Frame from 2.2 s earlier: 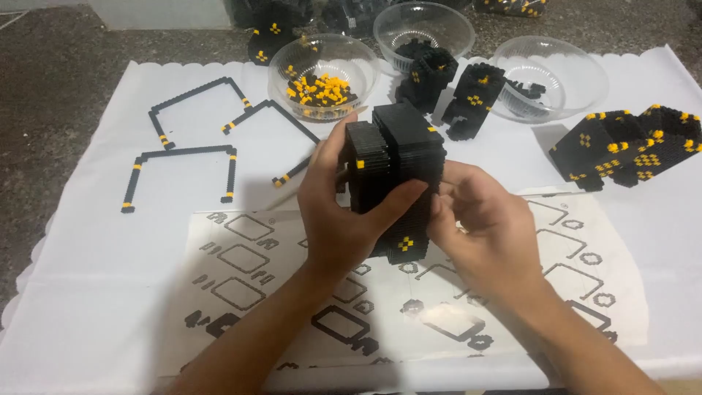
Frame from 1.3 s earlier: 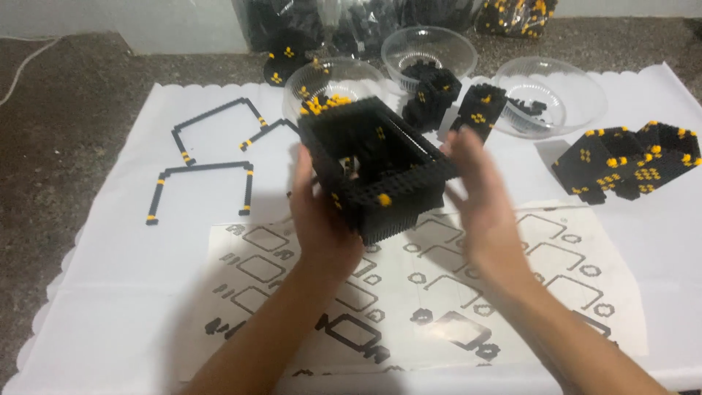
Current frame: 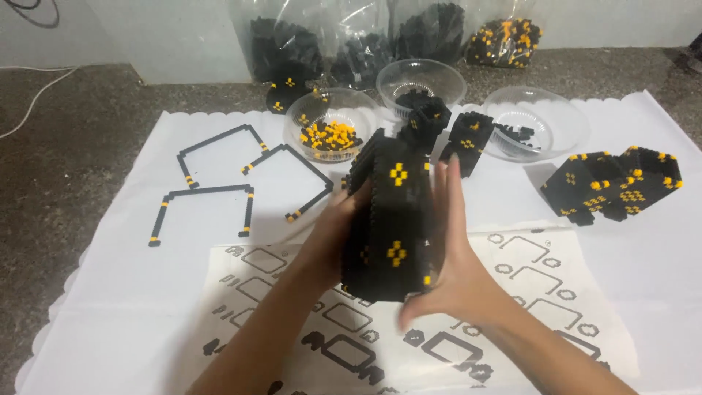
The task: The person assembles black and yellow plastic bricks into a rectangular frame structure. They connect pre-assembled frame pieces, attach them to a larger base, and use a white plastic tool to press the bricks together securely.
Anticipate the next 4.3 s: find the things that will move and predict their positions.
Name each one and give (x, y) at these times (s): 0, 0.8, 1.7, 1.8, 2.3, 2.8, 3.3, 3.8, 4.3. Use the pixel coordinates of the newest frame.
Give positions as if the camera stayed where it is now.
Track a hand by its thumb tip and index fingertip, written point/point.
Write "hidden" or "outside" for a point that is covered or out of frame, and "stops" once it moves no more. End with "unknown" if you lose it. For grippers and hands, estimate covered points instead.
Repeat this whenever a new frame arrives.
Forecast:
large black brick box with yellow dots: (389, 217) (433, 210) (445, 206) (446, 206) (458, 206) (468, 211) (471, 214) (478, 220) (485, 210)
left hand: (378, 176)/(392, 187) (369, 185)/(375, 145) (389, 217)/(395, 194) (389, 216)/(394, 195) (413, 231)/(420, 208) (427, 255)/(439, 218) (431, 253)/(433, 208) (433, 263)/(457, 233) (440, 256)/(439, 213)
right hand: (411, 322)/(456, 165) (410, 249)/(443, 187) (410, 245)/(456, 183) (410, 247)/(460, 182) (409, 250)/(467, 187) (431, 238)/(516, 177) (430, 242)/(520, 187) (533, 187)/(499, 201) (441, 254)/(541, 183)

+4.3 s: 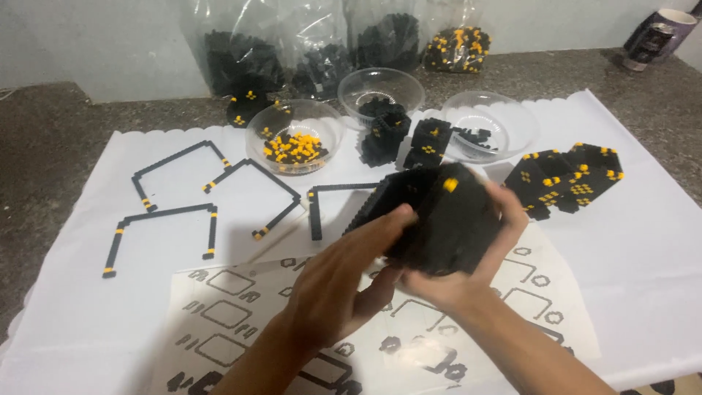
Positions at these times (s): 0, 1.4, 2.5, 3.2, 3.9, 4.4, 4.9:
large black brick box with yellow dots: (441, 219) (435, 224) (420, 233) (420, 240) (411, 238) (417, 243) (413, 245)
left hand: (401, 268)/(396, 226) (383, 265)/(392, 226) (384, 288)/(382, 209) (384, 282)/(383, 215) (376, 276)/(389, 233) (378, 273)/(381, 226) (374, 268)/(382, 229)
right hand: (404, 265)/(492, 189) (402, 236)/(480, 206) (392, 283)/(433, 198) (393, 289)/(430, 200) (392, 285)/(414, 197) (392, 293)/(424, 203) (388, 296)/(420, 205)

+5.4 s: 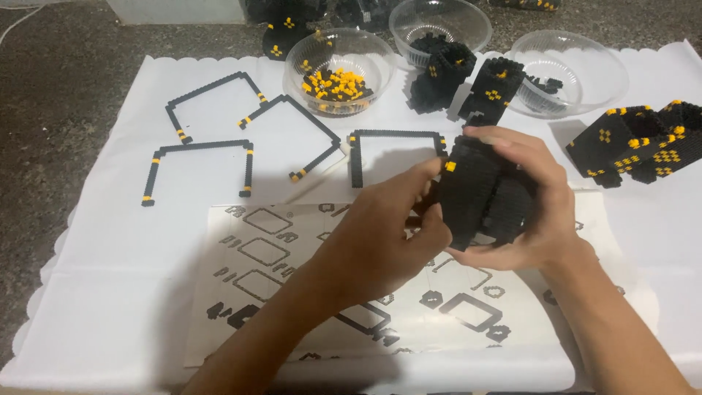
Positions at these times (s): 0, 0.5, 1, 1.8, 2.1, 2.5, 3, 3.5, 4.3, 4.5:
large black brick box with yellow dots: (483, 194) (486, 198) (483, 208) (472, 223) (470, 217) (472, 211) (471, 177) (470, 173) (456, 180) (456, 180)
black rectangular brick frame: hidden hidden (430, 221) (421, 240) (423, 221) (426, 192) (430, 160) (427, 177) (412, 191) (411, 191)
left hand: (438, 217)/(455, 186) (436, 210)/(454, 177) (442, 190)/(451, 167) (434, 202)/(446, 193) (435, 192)/(445, 184) (436, 199)/(447, 178) (434, 213)/(442, 202) (412, 215)/(434, 207) (389, 219)/(418, 156) (396, 209)/(414, 145)
right hand: (445, 247)/(498, 148) (443, 252)/(496, 155) (455, 266)/(505, 158) (460, 283)/(493, 191) (447, 276)/(490, 190) (442, 271)/(488, 190) (486, 278)/(469, 225) (456, 239)/(448, 230) (433, 239)/(427, 241) (432, 240)/(426, 241)

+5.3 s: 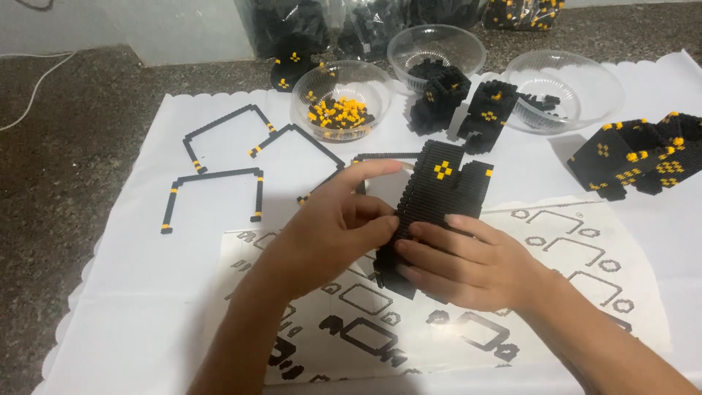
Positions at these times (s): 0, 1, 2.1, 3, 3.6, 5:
large black brick box with yellow dots: (435, 211) (436, 211) (493, 159) (471, 227) (481, 232) (481, 232)
black rectangular brick frame: (397, 214) (399, 209) (360, 165) (393, 173) (304, 309) (305, 306)
left hand: (389, 224)/(403, 173) (389, 218)/(400, 174) (339, 172)/(350, 140) (367, 193)/(387, 157) (269, 359)/(298, 330) (311, 346)/(317, 334)
right hand: (418, 269)/(406, 271) (412, 266)/(405, 269) (547, 156)/(567, 102) (518, 276)/(499, 183) (418, 362)/(408, 320) (350, 346)/(342, 336)

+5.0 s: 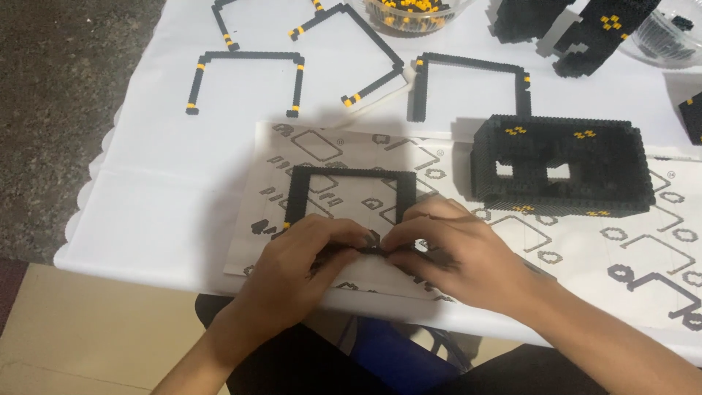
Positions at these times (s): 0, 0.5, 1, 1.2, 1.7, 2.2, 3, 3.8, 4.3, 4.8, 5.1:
large black brick box with yellow dots: (562, 166) (562, 166) (562, 166) (562, 166) (562, 166) (562, 166) (562, 166) (562, 166) (585, 179) stops
black rectangular brick frame: (351, 210) (351, 210) (350, 211) (351, 210) (344, 209) (344, 204) (347, 202) (373, 205) (387, 196) (368, 203) (361, 203)
white plastic tool: (375, 100) (375, 100) (375, 100) (375, 100) (375, 100) (375, 100) (375, 100) hidden hidden (394, 79) (319, 95)
left hand: (354, 251)/(363, 239) (356, 250)/(363, 240) (356, 250)/(364, 241) (343, 259)/(349, 221) (306, 255)/(306, 227) (305, 246)/(308, 237) (278, 227)/(278, 201) (469, 82)/(491, 66) (484, 98)/(487, 103) (344, 85)/(373, 78) (271, 113)/(280, 121)
right hand: (393, 259)/(385, 247) (393, 258)/(386, 247) (393, 257)/(385, 246) (401, 254)/(388, 239) (335, 255)/(328, 236) (340, 247)/(342, 240) (369, 274)/(354, 236) (434, 207)/(450, 165) (448, 202)/(478, 171) (397, 258)/(390, 227) (404, 249)/(388, 220)

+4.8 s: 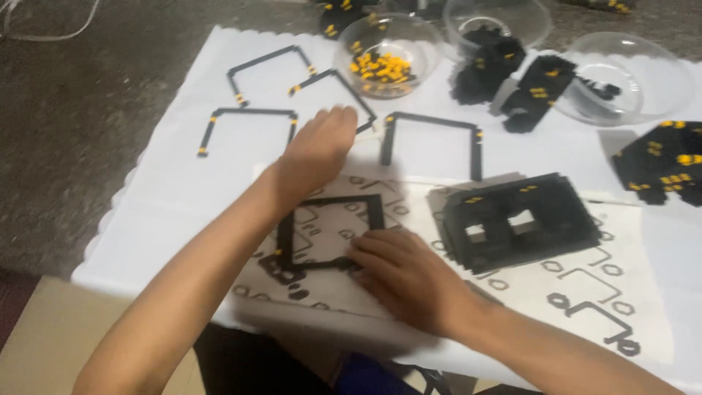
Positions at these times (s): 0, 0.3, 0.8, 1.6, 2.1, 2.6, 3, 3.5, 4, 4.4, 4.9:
white plastic tool: (362, 134) (300, 146) (323, 268) (338, 258) (355, 257) (289, 161) (297, 198) (257, 243) (266, 280) (290, 281) (321, 285)
left hand: (320, 138)/(343, 133) (259, 159)/(267, 165) (301, 300)/(309, 262) (302, 295)/(327, 250) (319, 295)/(345, 248) (266, 196)/(276, 161) (274, 224)/(291, 193) (231, 286)/(245, 245) (226, 324)/(245, 282) (255, 322)/(271, 278) (282, 318)/(304, 280)
right hand: (354, 279)/(349, 253) (362, 272)/(348, 247) (364, 268)/(357, 238) (371, 268)/(367, 209) (369, 266)/(385, 202) (363, 273)/(364, 237) (359, 278)/(356, 244) stops

